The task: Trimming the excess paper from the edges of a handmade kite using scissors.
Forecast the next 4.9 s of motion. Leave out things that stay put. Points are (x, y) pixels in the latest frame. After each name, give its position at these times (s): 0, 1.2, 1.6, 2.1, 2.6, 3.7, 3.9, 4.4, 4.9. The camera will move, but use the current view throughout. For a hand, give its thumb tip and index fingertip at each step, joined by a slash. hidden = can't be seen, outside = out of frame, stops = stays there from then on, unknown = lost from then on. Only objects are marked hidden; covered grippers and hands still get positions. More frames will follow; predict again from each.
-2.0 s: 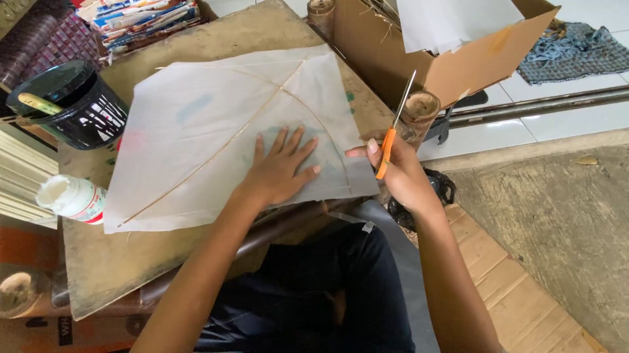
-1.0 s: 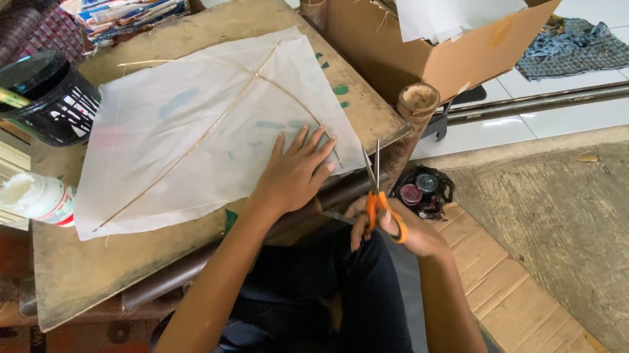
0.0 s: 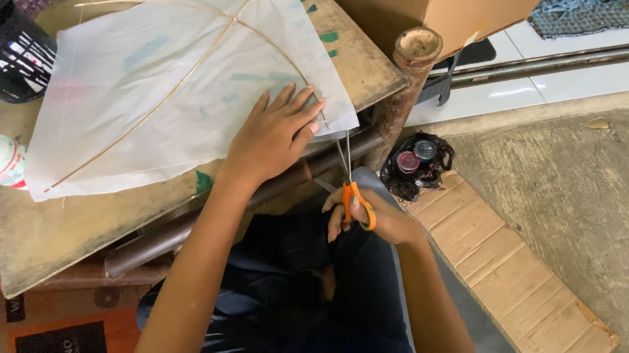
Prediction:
orange-handled scissors: (351, 183) (346, 174) (348, 171) (348, 168) stops
left hand: (314, 125)/(325, 104) (313, 126)/(323, 103) (310, 117)/(319, 95) (286, 108)/(292, 101) (293, 118)/(297, 109) stops
right hand: (350, 203)/(323, 212) (338, 191)/(332, 211) (340, 184)/(341, 227) (340, 182)/(339, 219) (338, 182)/(339, 222) (336, 179)/(339, 219) (336, 178)/(335, 213) stops

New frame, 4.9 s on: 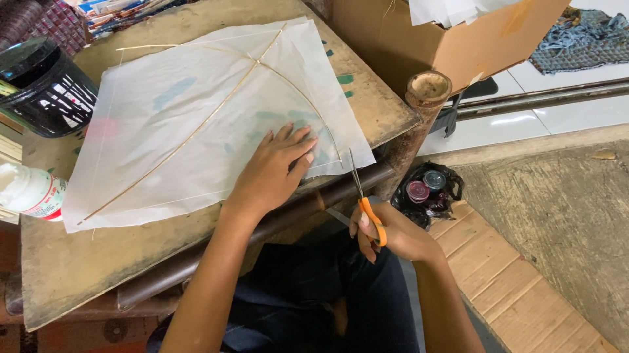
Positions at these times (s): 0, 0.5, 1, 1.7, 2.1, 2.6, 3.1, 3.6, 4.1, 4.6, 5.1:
orange-handled scissors: (364, 199) (363, 199) (363, 200) (364, 199) (362, 199) (362, 196) (361, 192) (360, 191) stops
right hand: (355, 213)/(354, 246) (356, 214)/(354, 244) (355, 214)/(357, 246) (357, 216)/(359, 248) (351, 216)/(365, 254) (350, 211)/(368, 252) (349, 207)/(364, 245) (346, 209)/(365, 246) (347, 203)/(363, 240) (347, 201)/(366, 238) (343, 202)/(369, 243)

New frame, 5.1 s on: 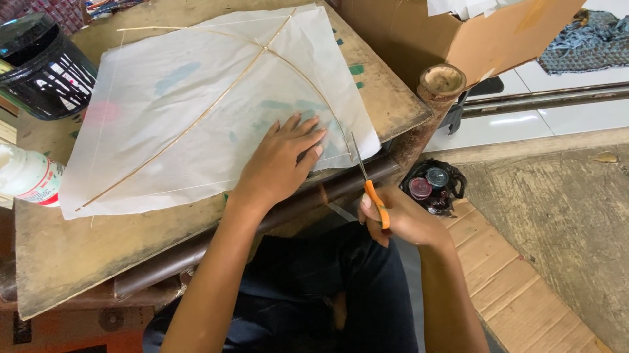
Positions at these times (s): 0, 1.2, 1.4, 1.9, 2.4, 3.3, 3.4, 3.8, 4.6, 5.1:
right hand: (352, 196)/(377, 239) (358, 197)/(364, 235) (360, 196)/(362, 232) (361, 195)/(366, 236) (361, 192)/(368, 234) (359, 196)/(369, 238) (358, 195)/(367, 235) (357, 192)/(364, 233) (362, 189)/(363, 233) (359, 188)/(361, 226)

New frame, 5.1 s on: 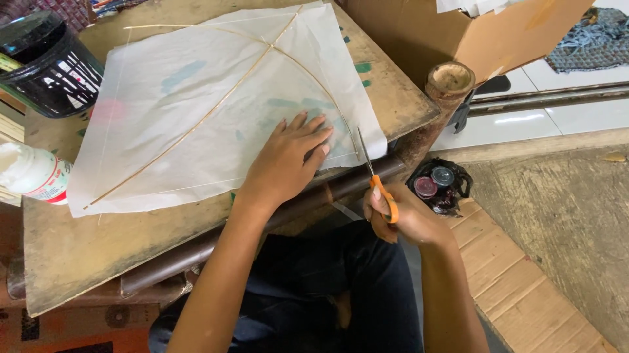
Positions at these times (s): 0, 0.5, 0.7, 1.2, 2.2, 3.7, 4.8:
right hand: (368, 187)/(369, 225) (369, 193)/(376, 239) (369, 190)/(373, 233) (368, 186)/(380, 235) stops

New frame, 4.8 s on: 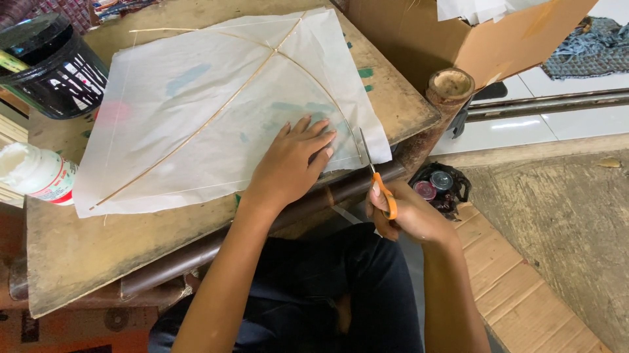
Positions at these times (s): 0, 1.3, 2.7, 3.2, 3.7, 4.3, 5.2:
right hand: (362, 183)/(386, 237) (370, 179)/(373, 226) (368, 177)/(372, 221) (367, 181)/(369, 218) (373, 176)/(366, 217) (364, 175)/(374, 217) (376, 177)/(368, 205)

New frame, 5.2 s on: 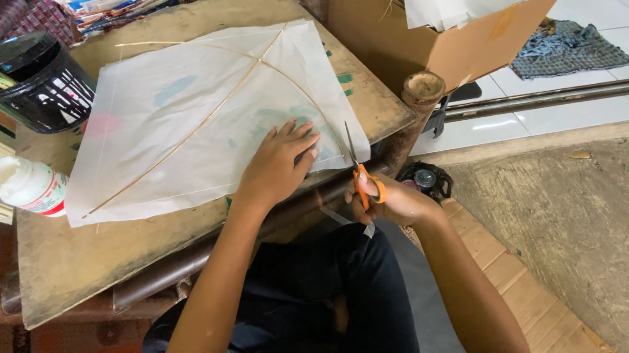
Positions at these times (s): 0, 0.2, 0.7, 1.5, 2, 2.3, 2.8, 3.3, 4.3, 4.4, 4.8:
right hand: (358, 175)/(352, 202) (354, 173)/(349, 208) (358, 172)/(346, 202) (358, 172)/(357, 206) (365, 170)/(360, 209) (363, 166)/(359, 206) (351, 167)/(360, 212) (350, 167)/(369, 219) (352, 165)/(368, 217) stops

